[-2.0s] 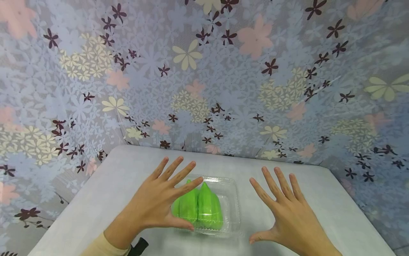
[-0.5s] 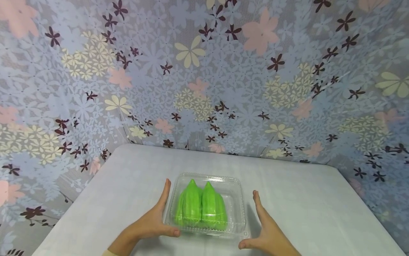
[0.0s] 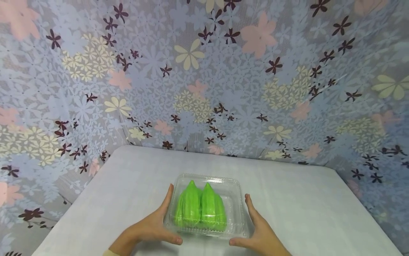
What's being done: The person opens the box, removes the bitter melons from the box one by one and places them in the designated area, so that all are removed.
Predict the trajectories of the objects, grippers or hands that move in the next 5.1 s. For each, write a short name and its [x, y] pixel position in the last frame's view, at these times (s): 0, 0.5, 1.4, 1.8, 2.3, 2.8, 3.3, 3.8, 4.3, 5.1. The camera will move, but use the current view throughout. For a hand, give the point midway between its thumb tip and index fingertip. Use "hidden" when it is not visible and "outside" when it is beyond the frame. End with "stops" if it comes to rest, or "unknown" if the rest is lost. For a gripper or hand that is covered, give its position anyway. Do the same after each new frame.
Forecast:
left hand: [182, 205] [183, 202] [183, 198] [177, 192] [177, 185] [184, 197] [185, 196] unknown
right hand: [243, 212] [239, 209] [237, 208] [239, 208] [238, 208] [237, 208] [237, 207] [241, 201] [238, 193] [223, 191]

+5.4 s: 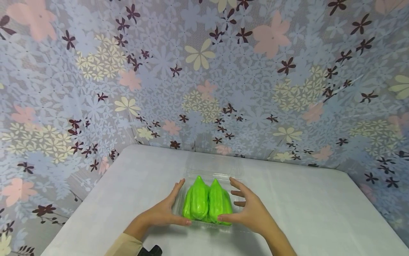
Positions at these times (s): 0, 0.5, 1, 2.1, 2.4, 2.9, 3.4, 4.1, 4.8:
green bitter melon: [216, 201] [216, 201] [216, 201] [217, 196] [228, 192] [255, 186] [273, 186] [289, 188] [302, 194]
right hand: [228, 193] [223, 194] [218, 194] [219, 195] [230, 190] [256, 183] [274, 183] [290, 183] [302, 187]

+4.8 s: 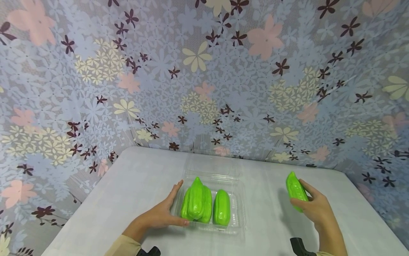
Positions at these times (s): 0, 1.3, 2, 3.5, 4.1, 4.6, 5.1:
green bitter melon: [297, 192] [309, 202] stops
right hand: [299, 186] [311, 192] [292, 175] [260, 180] [252, 182] [244, 186] [237, 189]

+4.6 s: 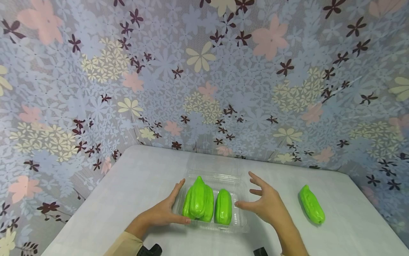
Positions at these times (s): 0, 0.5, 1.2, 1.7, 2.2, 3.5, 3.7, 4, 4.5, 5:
right hand: [247, 186] [239, 189] [228, 196] [225, 200] [224, 201] [221, 205] [220, 205] [221, 202] [222, 200] [222, 198]

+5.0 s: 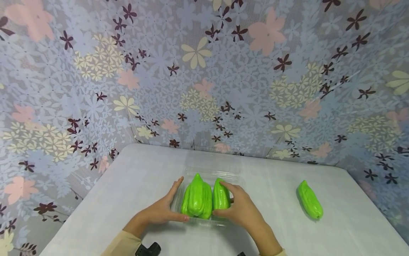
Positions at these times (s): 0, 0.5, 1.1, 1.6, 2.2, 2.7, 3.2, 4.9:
green bitter melon: [222, 197] [224, 194] [230, 191] [235, 188] [244, 186] [253, 186] [268, 188] [288, 194]
right hand: [220, 196] [224, 192] [231, 187] [236, 184] [245, 182] [255, 183] [268, 184] [290, 193]

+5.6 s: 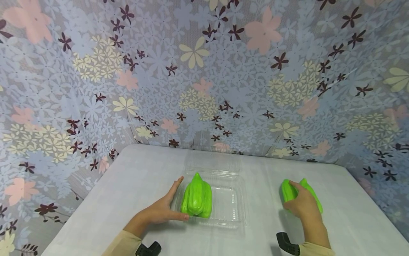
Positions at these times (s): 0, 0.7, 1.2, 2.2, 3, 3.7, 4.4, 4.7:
right hand: [292, 193] [291, 192] [287, 178] [260, 174] [241, 178] [225, 183] [212, 189] [207, 192]

